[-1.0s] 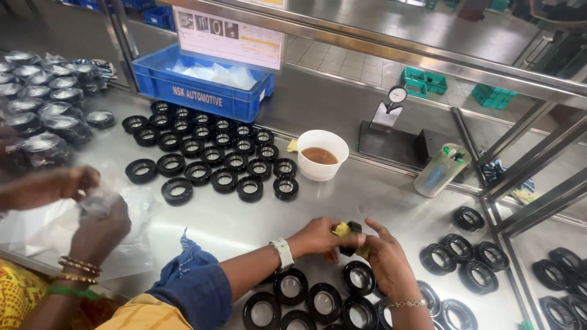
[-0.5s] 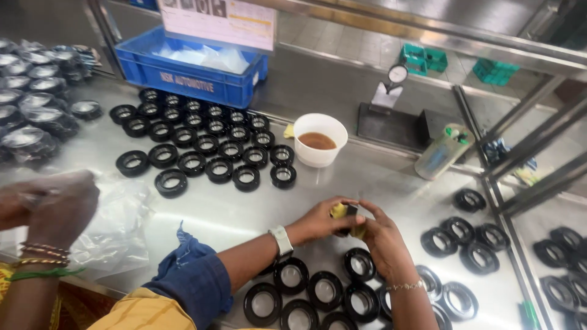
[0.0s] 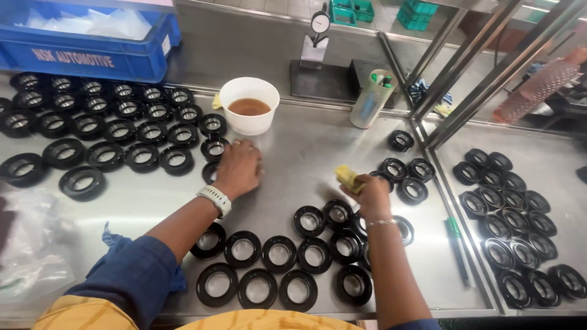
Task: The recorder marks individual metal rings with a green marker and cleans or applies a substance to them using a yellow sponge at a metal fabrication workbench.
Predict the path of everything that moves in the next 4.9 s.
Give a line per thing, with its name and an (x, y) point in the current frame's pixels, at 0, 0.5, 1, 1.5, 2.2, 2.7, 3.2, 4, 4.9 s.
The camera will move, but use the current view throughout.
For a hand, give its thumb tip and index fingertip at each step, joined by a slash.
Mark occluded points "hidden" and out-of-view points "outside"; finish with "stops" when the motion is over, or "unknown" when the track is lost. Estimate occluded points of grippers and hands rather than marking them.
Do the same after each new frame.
yellow sponge: (347, 177) (337, 185) (314, 179) (313, 188) (336, 188) (312, 172) (312, 169) (380, 189) (316, 171)
black metal ring: (214, 173) (198, 182) stops
black metal ring: (380, 180) (298, 173) (327, 183) (308, 184) (206, 170) stops
black metal ring: (393, 170) (393, 170) (393, 170) (393, 170) (324, 172) (316, 172) (316, 174) hidden (235, 164)
black metal ring: (412, 190) (412, 190) (412, 190) (412, 190) (412, 190) (412, 190) (412, 190) (416, 195) (322, 175)
left hand: (258, 172)/(254, 158) (306, 188)/(300, 165) (326, 205)/(328, 158) (314, 158)/(310, 177) (306, 190)/(301, 152) (321, 181)/(322, 164) (325, 179)/(312, 173) (270, 172)/(260, 155) (326, 185)/(325, 158)
right hand: (359, 176)/(354, 176) (343, 184)/(349, 171) (337, 176)/(335, 165) (319, 177)/(316, 161) (353, 177)/(343, 171) (331, 175)/(334, 163) (333, 171)/(329, 160) (391, 187)/(387, 186) (337, 174)/(335, 158)

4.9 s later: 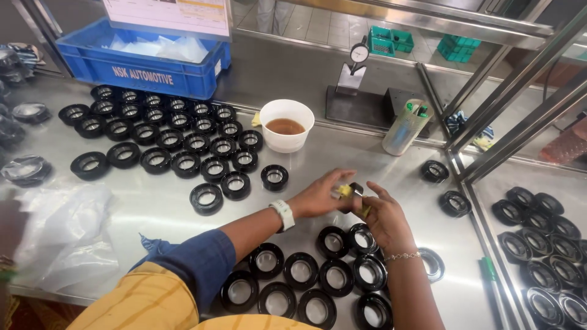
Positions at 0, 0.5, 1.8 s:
black metal ring: (352, 196) (350, 203) (288, 184)
black metal ring: (455, 203) (455, 203) (356, 192)

